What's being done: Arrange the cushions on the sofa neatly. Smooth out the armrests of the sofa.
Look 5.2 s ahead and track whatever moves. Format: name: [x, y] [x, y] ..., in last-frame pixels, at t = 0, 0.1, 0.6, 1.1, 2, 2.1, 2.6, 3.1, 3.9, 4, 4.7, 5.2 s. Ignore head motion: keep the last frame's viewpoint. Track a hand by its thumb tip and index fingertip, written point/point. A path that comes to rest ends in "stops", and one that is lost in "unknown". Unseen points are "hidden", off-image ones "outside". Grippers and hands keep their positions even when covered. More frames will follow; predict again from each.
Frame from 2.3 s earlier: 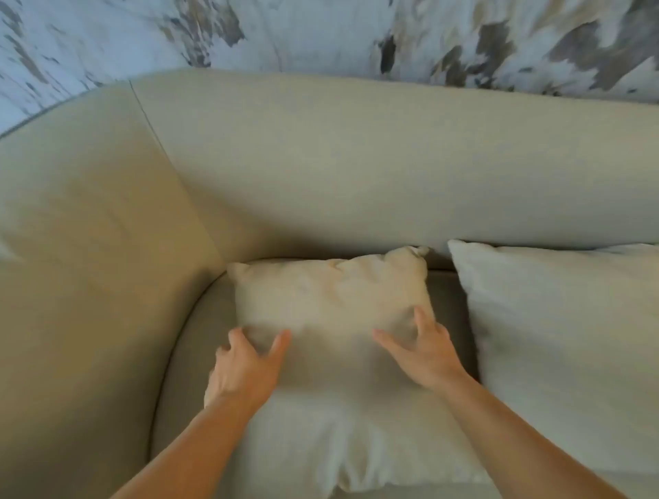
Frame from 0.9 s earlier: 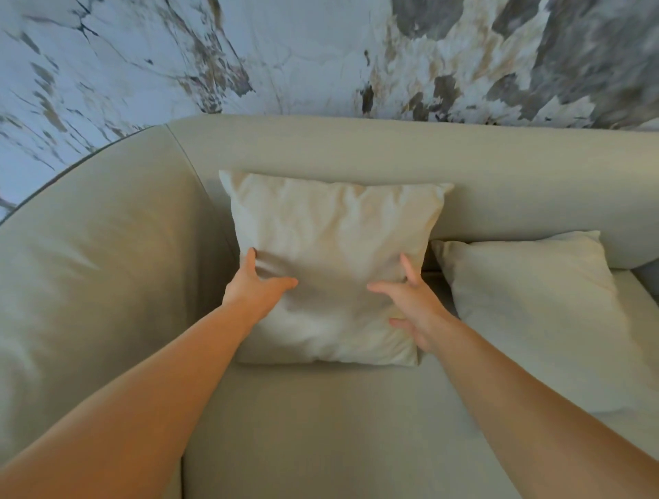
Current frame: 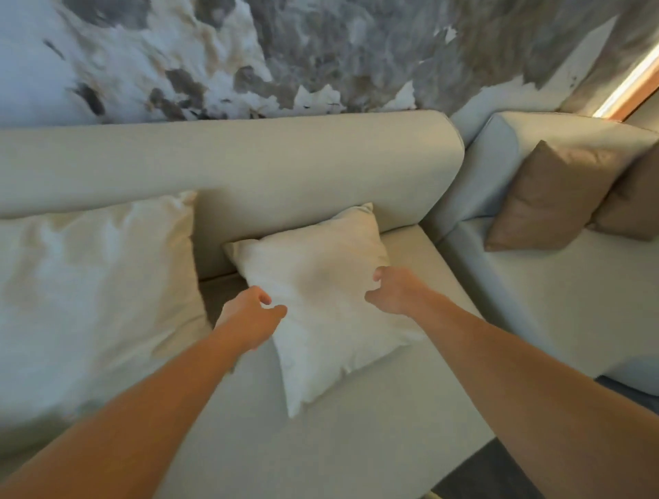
off-white square cushion: [324, 298] [324, 298] [339, 297] [347, 221] [328, 228] stops
cream sofa section with curved armrest: [221, 360] [221, 360] [221, 360] [221, 360] [221, 360] [221, 360] [221, 360] [221, 360] [221, 360] [221, 360] [221, 360] [209, 399]
left hand: [284, 303]/[269, 305] [308, 291]/[274, 290] [329, 280]/[268, 276] [324, 262]/[275, 228] unknown
right hand: [365, 292]/[375, 274] [369, 280]/[385, 262] [363, 272]/[372, 262] [372, 243]/[383, 227] unknown

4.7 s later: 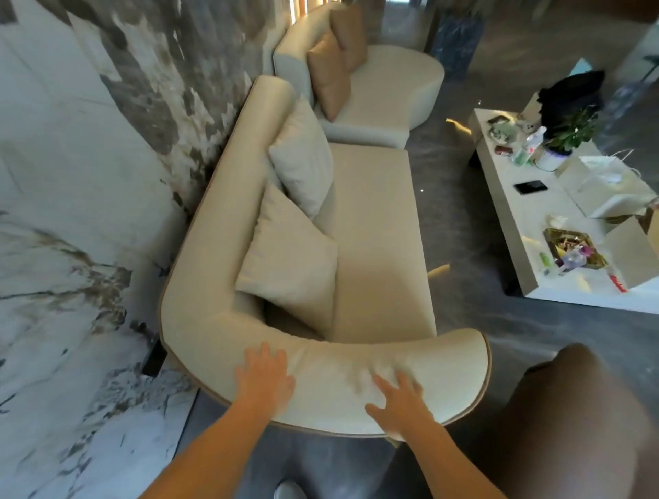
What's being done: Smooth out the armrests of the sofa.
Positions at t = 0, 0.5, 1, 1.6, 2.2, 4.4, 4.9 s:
cream sofa section with curved armrest: [345, 252] [345, 253] [335, 250] [331, 234] [326, 237] [317, 218] outside
left hand: [290, 373]/[281, 353] [299, 371]/[286, 345] [299, 359]/[290, 336] [287, 300]/[282, 283] [285, 289]/[281, 272] [281, 283]/[280, 277] [279, 306]/[272, 299]
right hand: [364, 402]/[372, 367] [354, 388]/[370, 364] [343, 368]/[362, 341] [334, 317]/[347, 294] [329, 306]/[343, 284] [344, 289]/[350, 288] [349, 328]/[348, 330]

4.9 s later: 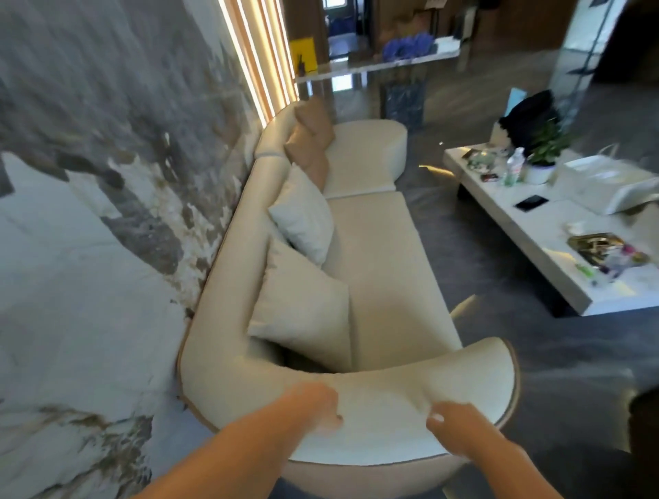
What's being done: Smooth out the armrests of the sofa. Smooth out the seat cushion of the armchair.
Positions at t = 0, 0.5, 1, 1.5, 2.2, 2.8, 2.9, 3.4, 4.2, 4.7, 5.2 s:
left hand: [334, 417]/[322, 408] outside unknown
right hand: [427, 424]/[424, 425] outside unknown

